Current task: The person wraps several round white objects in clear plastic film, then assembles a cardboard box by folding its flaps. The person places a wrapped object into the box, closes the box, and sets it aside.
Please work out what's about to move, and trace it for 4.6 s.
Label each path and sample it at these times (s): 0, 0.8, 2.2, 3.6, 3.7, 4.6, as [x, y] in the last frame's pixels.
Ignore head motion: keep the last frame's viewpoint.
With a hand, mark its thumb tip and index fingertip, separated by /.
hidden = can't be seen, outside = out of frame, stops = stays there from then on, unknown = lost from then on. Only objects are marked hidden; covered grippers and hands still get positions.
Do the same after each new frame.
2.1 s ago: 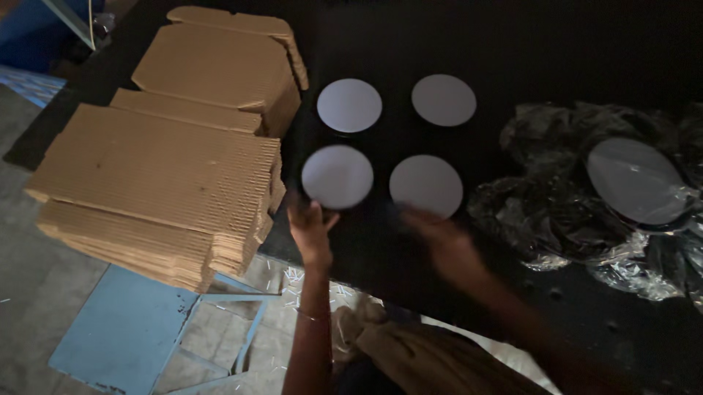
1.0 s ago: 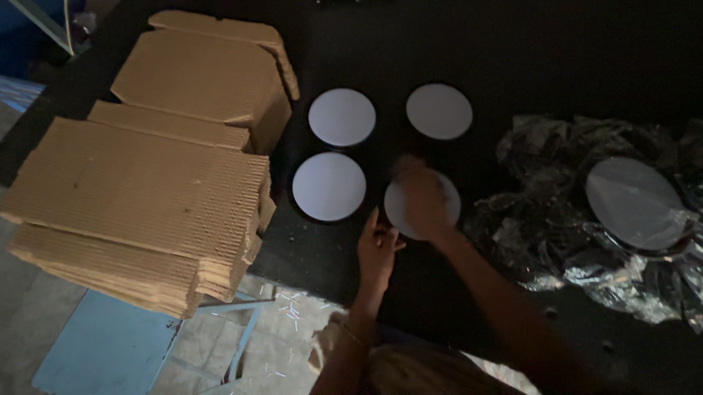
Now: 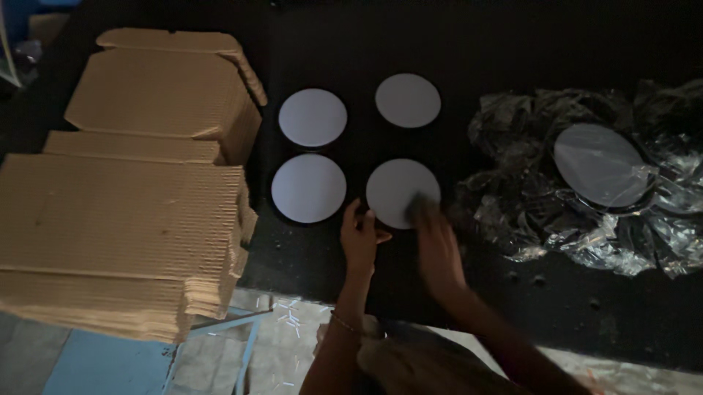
dark blue cloth: [418, 208] [371, 125] [299, 127] [419, 111] [417, 117] [426, 95]
round white light with black rim: [403, 193] [420, 217] stops
round white light with black rim: [309, 188] [332, 201] [331, 213] stops
left hand: [371, 215]/[363, 203] [316, 164]/[298, 165] [300, 152]/[300, 141] [387, 142]/[377, 132] [396, 139]/[382, 128] [397, 134]/[380, 117]
right hand: [428, 242]/[421, 210] [384, 130]/[364, 109] [315, 151]/[289, 131] [435, 125]/[416, 101] [435, 130]/[414, 109] [417, 105]/[421, 89]

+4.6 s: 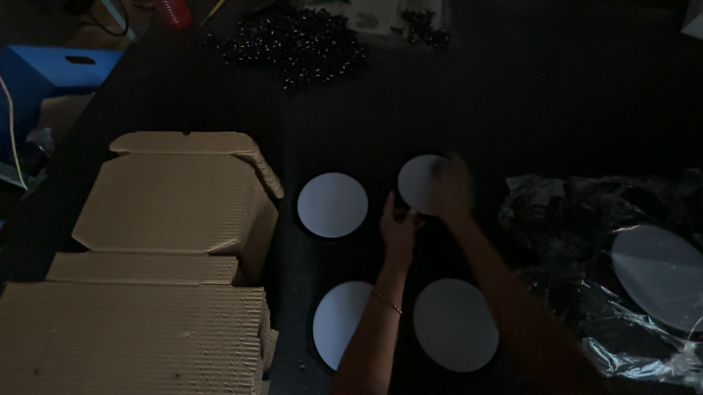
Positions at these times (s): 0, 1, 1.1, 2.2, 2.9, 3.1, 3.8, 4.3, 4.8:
dark blue cloth: [443, 169] [444, 155] [452, 164] outside outside stops
left hand: [415, 211]/[395, 191] [407, 198]/[396, 188] [406, 197]/[396, 187] [369, 246]/[356, 228] outside/[560, 382] outside outside outside outside
right hand: [434, 180]/[437, 163] [439, 169]/[438, 146] [449, 173]/[452, 150] outside outside outside outside outside outside

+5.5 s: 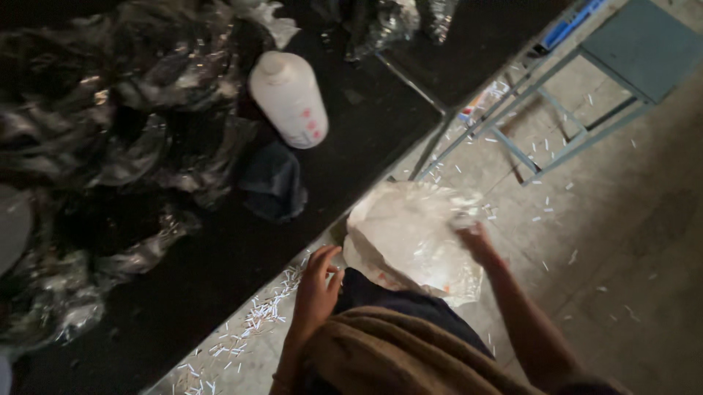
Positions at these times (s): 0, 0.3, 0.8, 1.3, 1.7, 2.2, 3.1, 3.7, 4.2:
bunch of clear plastic bags: [459, 211] [500, 189] outside outside outside outside [265, 3] stops
clear plastic bag: hidden hidden hidden hidden hidden hidden [355, 14] [430, 11] [288, 121]
left hand: [342, 272]/[337, 247] [335, 273]/[331, 252] [319, 298]/[310, 280] [299, 342]/[288, 325] [300, 316]/[286, 300] [307, 324]/[296, 311] [297, 318]/[285, 303] [289, 307]/[275, 286] [208, 219]/[189, 186]
right hand: [451, 226]/[448, 214] [509, 185]/[503, 175] outside [299, 34]/outside outside outside outside outside [353, 113]/[348, 95]

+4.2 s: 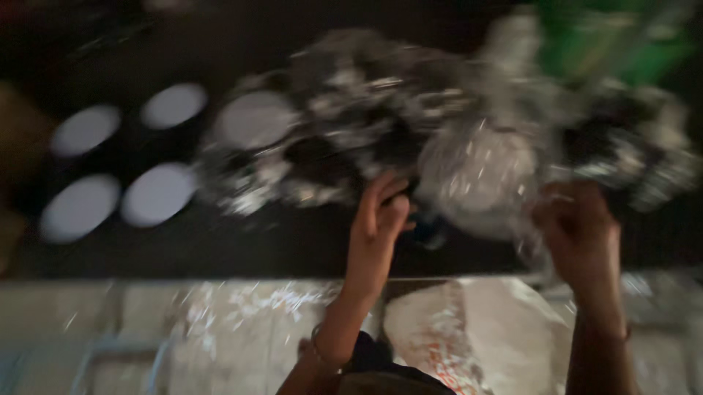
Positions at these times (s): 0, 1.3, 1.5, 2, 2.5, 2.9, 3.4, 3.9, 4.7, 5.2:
round white light with black rim: [158, 194] [158, 194] [158, 194] [158, 194] [158, 194] [158, 194] [161, 195] [190, 205] [233, 290] [250, 266]
clear plastic bag: [483, 181] [164, 323] [190, 342] [180, 324] [148, 295] [129, 281] [95, 281] [85, 295] [116, 272] [136, 261]
left hand: [399, 207]/[390, 176] [203, 331]/[199, 316] [270, 366]/[271, 354] [101, 343]/[113, 333] [93, 328]/[97, 333] [219, 302]/[170, 278] [119, 301]/[113, 288] [97, 286]/[99, 277] [186, 300]/[184, 262] [181, 310]/[175, 262]
right hand: [545, 211]/[551, 195] [161, 349]/[152, 334] [122, 350]/[115, 336] [128, 353]/[137, 293] [205, 321]/[178, 260] [208, 306]/[171, 264] [191, 217]/[171, 207] [203, 163]/[206, 155] [261, 263]/[265, 255] [284, 254]/[282, 247]

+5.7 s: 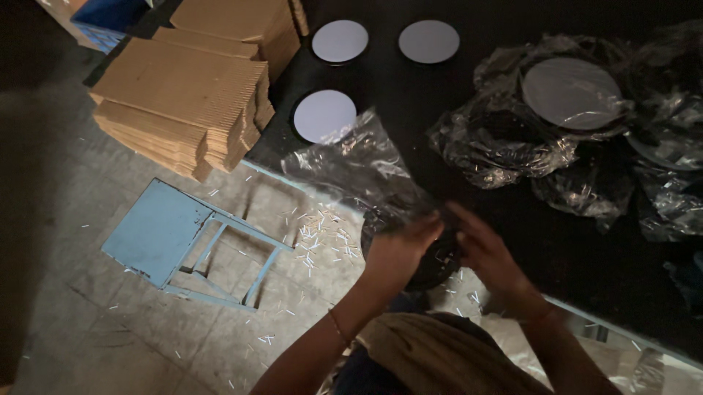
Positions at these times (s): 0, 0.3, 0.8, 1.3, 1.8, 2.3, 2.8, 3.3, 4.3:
round white light with black rim: [412, 246] [420, 237] [417, 213] [411, 209] [414, 195] [390, 182] [393, 178] [425, 221] [405, 201]
clear plastic bag: [354, 170] [389, 181] [379, 183] [374, 177] [402, 173] [393, 179] [395, 175] [425, 186] [404, 181]
left hand: [423, 244]/[440, 224] [362, 232]/[363, 222] [395, 256]/[385, 234] [432, 202]/[433, 194] [385, 214]/[385, 194] [400, 264]/[405, 234] [406, 214]/[416, 201] [396, 164]/[401, 169] [391, 158]/[390, 157]
right hand: [460, 237]/[455, 207] [469, 231]/[461, 210] [460, 217]/[459, 210] [452, 225]/[450, 216] [455, 220]/[450, 211] [428, 201]/[435, 192] [424, 213]/[420, 200] [460, 171]/[447, 165] [416, 180]/[407, 172]

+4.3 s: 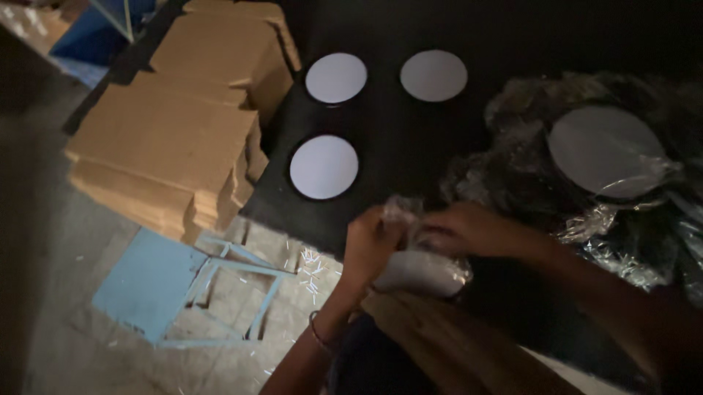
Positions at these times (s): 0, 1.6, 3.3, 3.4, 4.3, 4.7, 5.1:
round white light with black rim: [421, 274] [404, 274] [554, 141] stops
clear plastic bag: [417, 250] [405, 265] [554, 142] stops
clear plastic bag: hidden hidden outside hidden [437, 219] [405, 225] [388, 247]
left hand: [401, 223]/[400, 220] [389, 257]/[400, 227] unknown
right hand: [430, 242]/[419, 231] [418, 260]/[403, 227] outside outside [489, 240]/[497, 226] [416, 267]/[411, 229] [355, 260]/[348, 224]

